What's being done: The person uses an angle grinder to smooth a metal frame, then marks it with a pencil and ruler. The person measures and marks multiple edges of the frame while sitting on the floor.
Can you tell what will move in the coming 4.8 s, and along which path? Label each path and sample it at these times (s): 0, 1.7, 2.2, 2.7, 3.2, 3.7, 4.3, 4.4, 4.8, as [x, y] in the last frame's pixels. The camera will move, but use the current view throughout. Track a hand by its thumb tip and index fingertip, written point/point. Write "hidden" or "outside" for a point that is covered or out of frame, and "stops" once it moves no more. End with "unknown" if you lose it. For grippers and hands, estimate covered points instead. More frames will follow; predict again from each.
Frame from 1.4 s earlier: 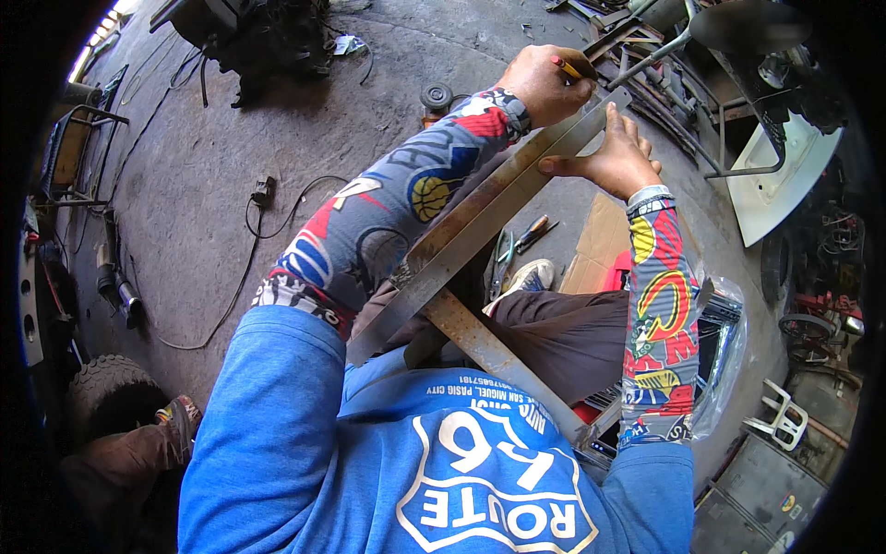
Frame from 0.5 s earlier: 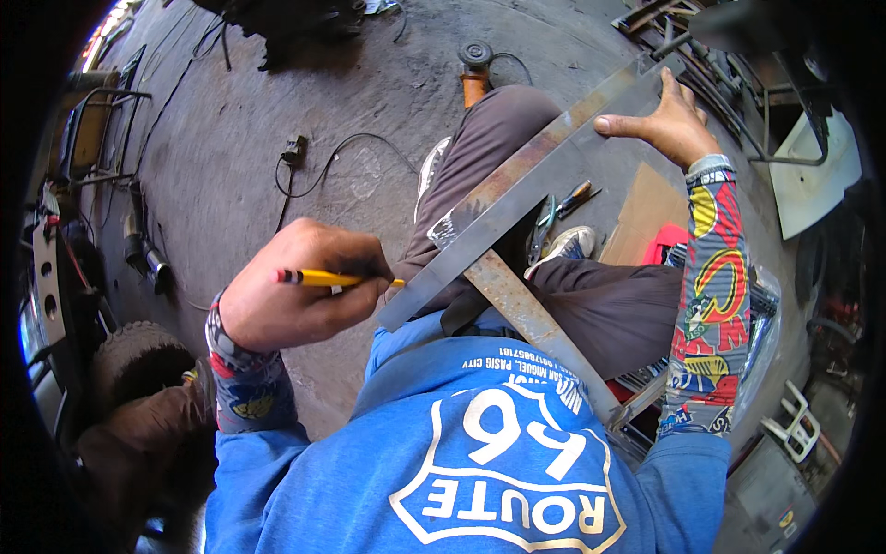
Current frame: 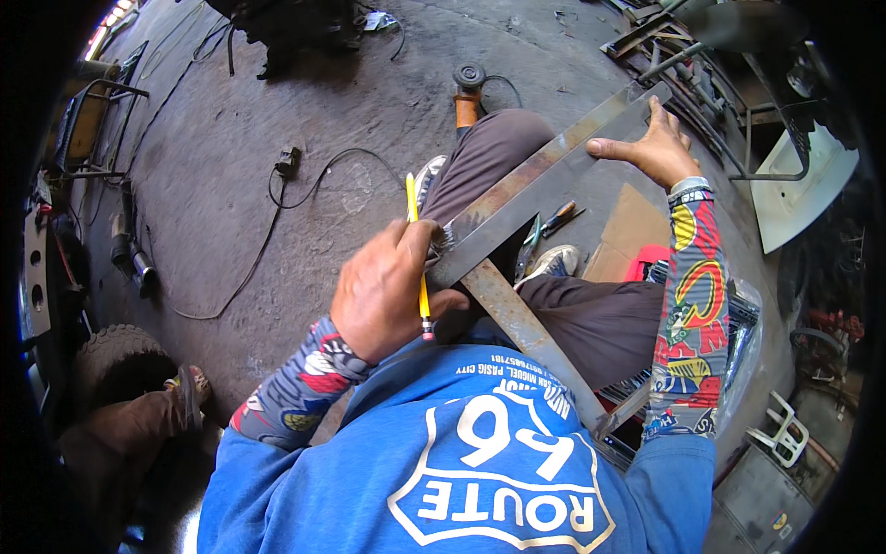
rusty square metal frame: [512, 313] [716, 205] [704, 189] [695, 199] [697, 185] [689, 168] [714, 189] stops
yellow pencil: [418, 256] [373, 185] [391, 157] [406, 175] [352, 173] [401, 200] [566, 220] [601, 250] [578, 242]
long steel ruler: [533, 198] [498, 49] [506, 51] [496, 80] [467, 22] [580, 132] [590, 185] [605, 198] [583, 208]
left hand: [459, 289]/[434, 236] [430, 175]/[415, 162] [443, 169]/[436, 160] [450, 169]/[447, 172] [406, 150]/[409, 150] [433, 215]/[435, 190] [567, 242]/[565, 221] [605, 239]/[592, 229] [583, 224]/[569, 227]
right hand: [591, 151]/[659, 101] [699, 356]/[696, 346] [675, 356]/[692, 356] [672, 363]/[688, 360] [679, 367]/[698, 363] [676, 338]/[702, 338] [703, 336]/[695, 332] [697, 335]/[696, 327] [697, 343]/[698, 336]

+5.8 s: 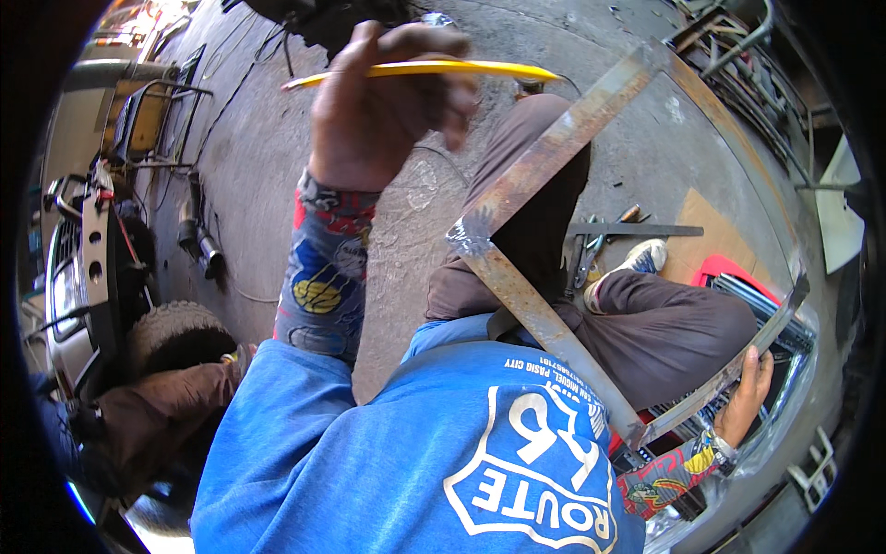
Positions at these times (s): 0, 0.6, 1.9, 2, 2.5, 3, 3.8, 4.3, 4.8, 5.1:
rusty square metal frame: [554, 150] [565, 138] [728, 137] [728, 139] [728, 140] [767, 198] [750, 152] stops
yellow pencil: [422, 68] [454, 119] [489, 139] [532, 186] [610, 173] [561, 225] [584, 230] [598, 276] [241, 190] [355, 161]
long steel ruler: [630, 230] [630, 230] [630, 230] [630, 230] [630, 230] [592, 233] [710, 250] [670, 262] [676, 256] [747, 161]
left hand: [362, 28]/[468, 53] [492, 82]/[509, 73] [524, 106]/[515, 79] [565, 145]/[566, 106] [599, 200]/[595, 203] [556, 236]/[548, 227] [595, 253]/[578, 227] [597, 298]/[605, 260] [304, 255]/[340, 199] [402, 254]/[456, 172]
right hand: [757, 349]/[755, 338] [788, 313]/[810, 315] [793, 273]/[811, 276] [789, 269]/[807, 273] [790, 281]/[813, 286] [789, 305]/[809, 310] [790, 298]/[810, 305] [691, 270]/[725, 239] [739, 264]/[817, 283] [723, 335]/[781, 304]

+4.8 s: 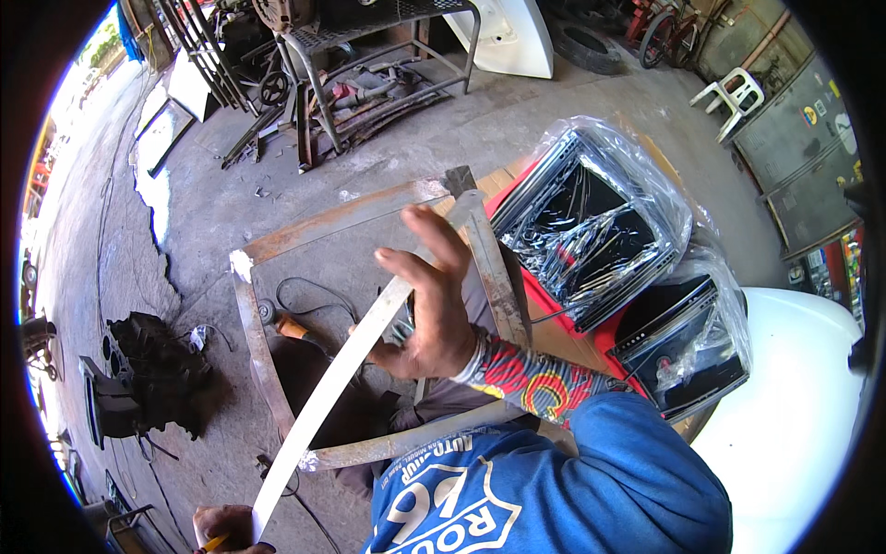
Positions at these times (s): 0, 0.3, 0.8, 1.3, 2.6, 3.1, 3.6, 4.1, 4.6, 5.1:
rusty square metal frame: [353, 213] [353, 213] [353, 213] [303, 237] [324, 226] [321, 226] [322, 224] [326, 223] [280, 240] [244, 303]
yellow pencil: [213, 543] [225, 497] [252, 428] [204, 413] [219, 402] [222, 406] [221, 404] [222, 402] [229, 400] [210, 452]
long steel ruler: [339, 374] [340, 234] [534, 224] [596, 186] [565, 170] [565, 172] [564, 172] [568, 170] [590, 152] [442, 174]
left hand: [261, 546]/[247, 512] [282, 510]/[259, 457] [241, 404]/[277, 345] [190, 395]/[195, 383] [206, 390]/[205, 376] [206, 390]/[207, 374] [206, 388]/[206, 373] [207, 387]/[207, 373] [211, 384]/[215, 366] [184, 426]/[187, 399]
right hand: [357, 328]/[382, 252] [367, 391]/[389, 302] [516, 256]/[503, 245] [538, 213]/[538, 211] [520, 215]/[525, 215] [521, 216]/[527, 217] [521, 216]/[525, 213] [523, 217]/[528, 212] [571, 164]/[570, 150] [414, 170]/[405, 156]

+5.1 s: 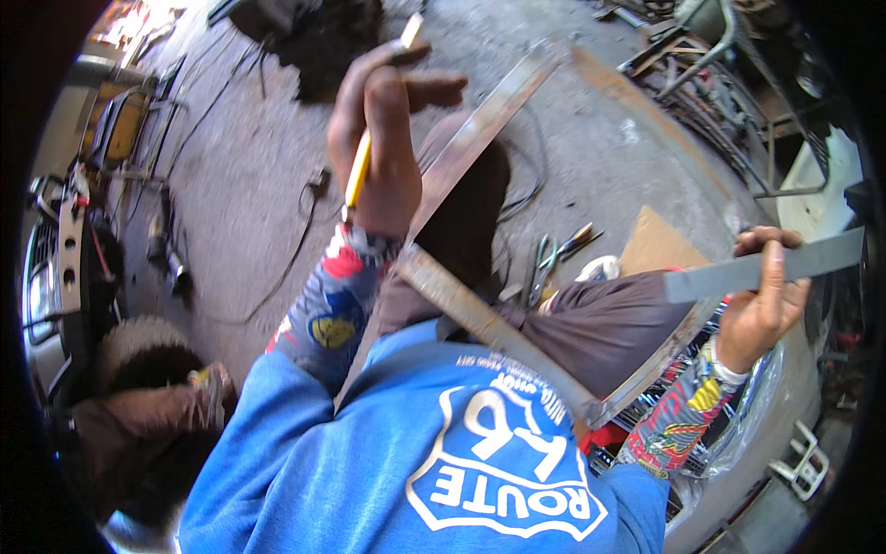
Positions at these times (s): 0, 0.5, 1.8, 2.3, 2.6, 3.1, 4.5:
rusty square metal frame: [651, 122] [671, 144] [542, 303] [674, 154] [690, 150] [690, 150] [701, 154]
yellow pencil: [371, 132] [406, 198] [324, 130] [386, 180] [405, 131] [588, 47] [605, 62]
long steel ruler: [768, 269] [774, 309] [749, 291] [749, 309] [775, 337] [775, 188] [772, 197]
left hand: [395, 78]/[423, 65] [448, 220]/[420, 173] [391, 114]/[423, 114] [419, 189]/[430, 173] [429, 109]/[441, 82] [663, 91]/[654, 87] [656, 124]/[649, 112]
right hand: [780, 254]/[780, 234] [725, 350]/[721, 353] [729, 335]/[701, 334] [701, 359]/[688, 358] [750, 337]/[737, 331] [768, 175]/[754, 172] [768, 177]/[755, 176]

